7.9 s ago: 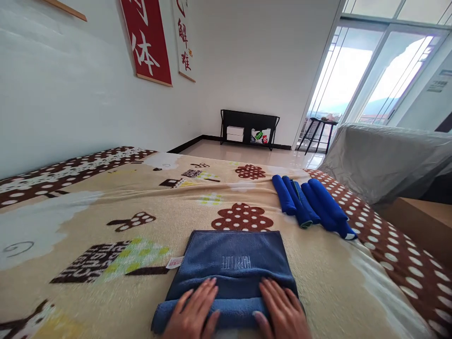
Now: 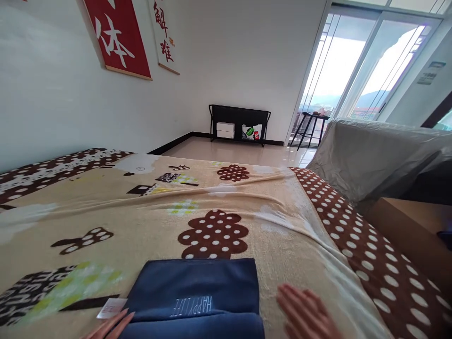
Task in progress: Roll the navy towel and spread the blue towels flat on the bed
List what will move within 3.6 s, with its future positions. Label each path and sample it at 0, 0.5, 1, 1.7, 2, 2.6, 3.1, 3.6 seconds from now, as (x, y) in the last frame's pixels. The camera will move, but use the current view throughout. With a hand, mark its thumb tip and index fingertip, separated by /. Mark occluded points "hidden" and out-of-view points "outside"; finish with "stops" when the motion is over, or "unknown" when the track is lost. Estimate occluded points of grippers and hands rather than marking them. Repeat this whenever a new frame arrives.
navy towel with HAPPY LIFE lettering: hidden (188, 311) (192, 322) (197, 310) (194, 313) (197, 320) (196, 321) (190, 309)
right hand: (292, 316)/(279, 297) outside/(227, 318) (243, 338)/(241, 311) (256, 264)/(255, 265) (249, 270)/(247, 256) outside/(263, 319) (261, 336)/(245, 319) (244, 334)/(229, 303)

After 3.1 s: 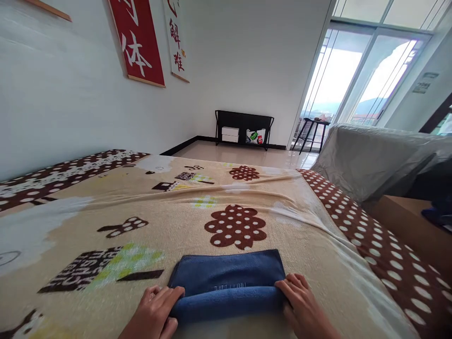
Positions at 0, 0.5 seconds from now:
navy towel with HAPPY LIFE lettering: (229, 290) (223, 280)
left hand: (169, 306)/(185, 288) (199, 306)/(213, 280)
right hand: (288, 298)/(273, 285) (273, 298)/(259, 272)

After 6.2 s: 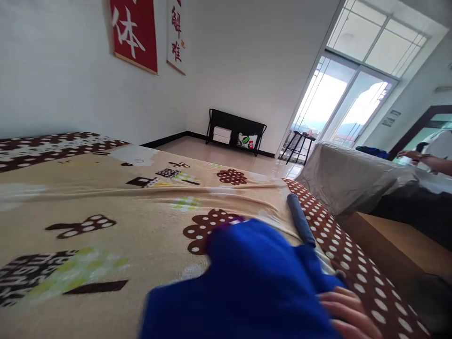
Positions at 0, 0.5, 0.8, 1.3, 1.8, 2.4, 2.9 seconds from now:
stack of bright blue towels: hidden (144, 248) (37, 230) (23, 241) (43, 239) stops
bright blue towel: hidden hidden hidden hidden (72, 209) (229, 253) (228, 248)

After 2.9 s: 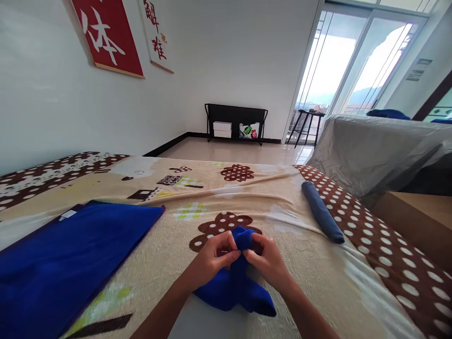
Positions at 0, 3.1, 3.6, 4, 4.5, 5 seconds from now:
bright blue towel: (237, 275) (246, 230) (247, 287) (247, 315) (247, 311) (243, 297)
left hand: (244, 256)/(234, 258) (82, 231)/(72, 235) unknown
right hand: (243, 253)/(249, 258) (400, 243)/(404, 233) unknown

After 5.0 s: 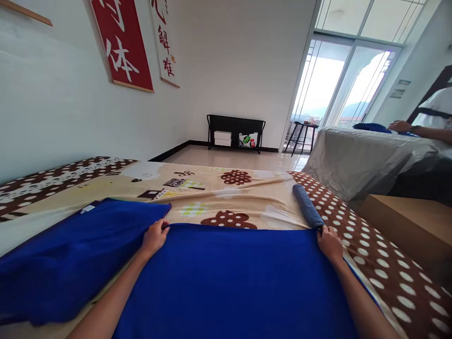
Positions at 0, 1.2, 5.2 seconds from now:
bright blue towel: (239, 281) (239, 274) (245, 292)
left hand: (173, 225)/(169, 222) (173, 224)/(172, 223) (202, 247)/(204, 232)
right hand: (316, 232)/(321, 229) (321, 231)/(326, 230) (299, 244)/(299, 232)

